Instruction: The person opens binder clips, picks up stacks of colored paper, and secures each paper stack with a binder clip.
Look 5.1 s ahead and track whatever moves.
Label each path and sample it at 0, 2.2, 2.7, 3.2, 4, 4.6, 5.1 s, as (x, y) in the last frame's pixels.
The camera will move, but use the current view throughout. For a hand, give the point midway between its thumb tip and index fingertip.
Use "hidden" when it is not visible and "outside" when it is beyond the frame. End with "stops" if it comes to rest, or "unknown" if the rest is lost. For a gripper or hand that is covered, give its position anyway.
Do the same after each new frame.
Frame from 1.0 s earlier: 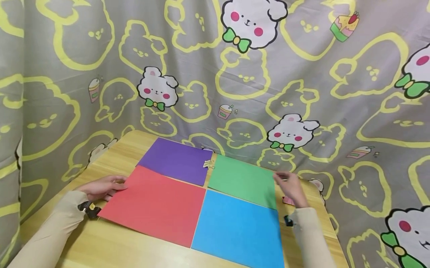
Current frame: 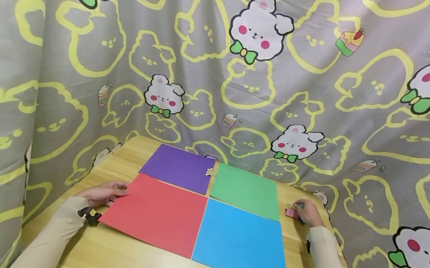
red paper stack: (158, 213) hidden (154, 210) (154, 209) (155, 204) (166, 191) (175, 185)
pink binder clip: (291, 212) (303, 202) (301, 200) (298, 199) (294, 200) (290, 197) (288, 196)
right hand: (296, 207) (312, 206) (310, 206) (306, 206) (303, 204) (298, 203) (295, 204)

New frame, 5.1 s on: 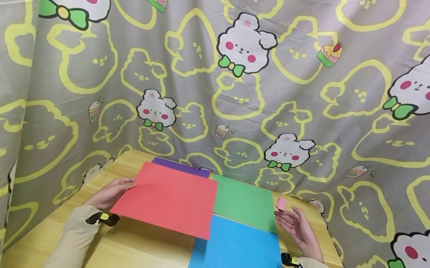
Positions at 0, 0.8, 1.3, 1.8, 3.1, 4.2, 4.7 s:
red paper stack: (168, 198) (184, 194) (187, 194) (191, 197) (199, 198) stops
pink binder clip: (282, 204) (274, 203) (269, 204) (265, 203) (251, 202) (243, 203) (243, 202)
left hand: (137, 185) (149, 180) (152, 179) (157, 181) (164, 181) stops
right hand: (289, 212) (282, 208) (278, 207) (274, 206) (259, 205) (252, 205) (252, 204)

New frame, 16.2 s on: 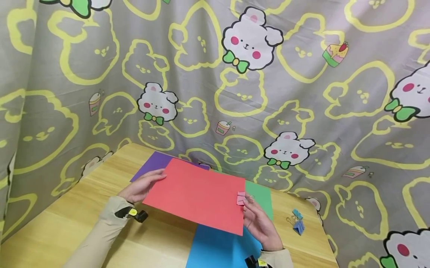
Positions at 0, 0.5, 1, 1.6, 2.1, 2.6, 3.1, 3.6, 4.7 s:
red paper stack: (198, 194) (186, 197) (170, 203) (156, 215) (150, 221) (148, 221) (146, 221) (145, 220) (140, 219)
pink binder clip: (241, 198) (231, 198) (216, 203) (201, 213) (195, 218) (192, 219) (190, 221) (189, 221) (186, 223)
left hand: (163, 174) (152, 174) (137, 180) (127, 191) (123, 196) (117, 199) (112, 200) (110, 197) (105, 196)
right hand: (245, 198) (233, 197) (217, 201) (202, 211) (195, 217) (192, 218) (191, 220) stops

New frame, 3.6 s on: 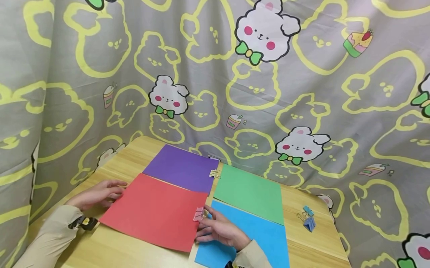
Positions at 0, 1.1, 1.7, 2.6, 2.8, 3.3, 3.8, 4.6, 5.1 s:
left hand: (123, 188) (118, 187) (118, 184) (170, 171) (189, 173) (220, 184) (227, 195) (232, 188) (230, 187)
right hand: (201, 214) (199, 216) (213, 213) (290, 186) (303, 188) (320, 200) (318, 205) (310, 218) (309, 215)

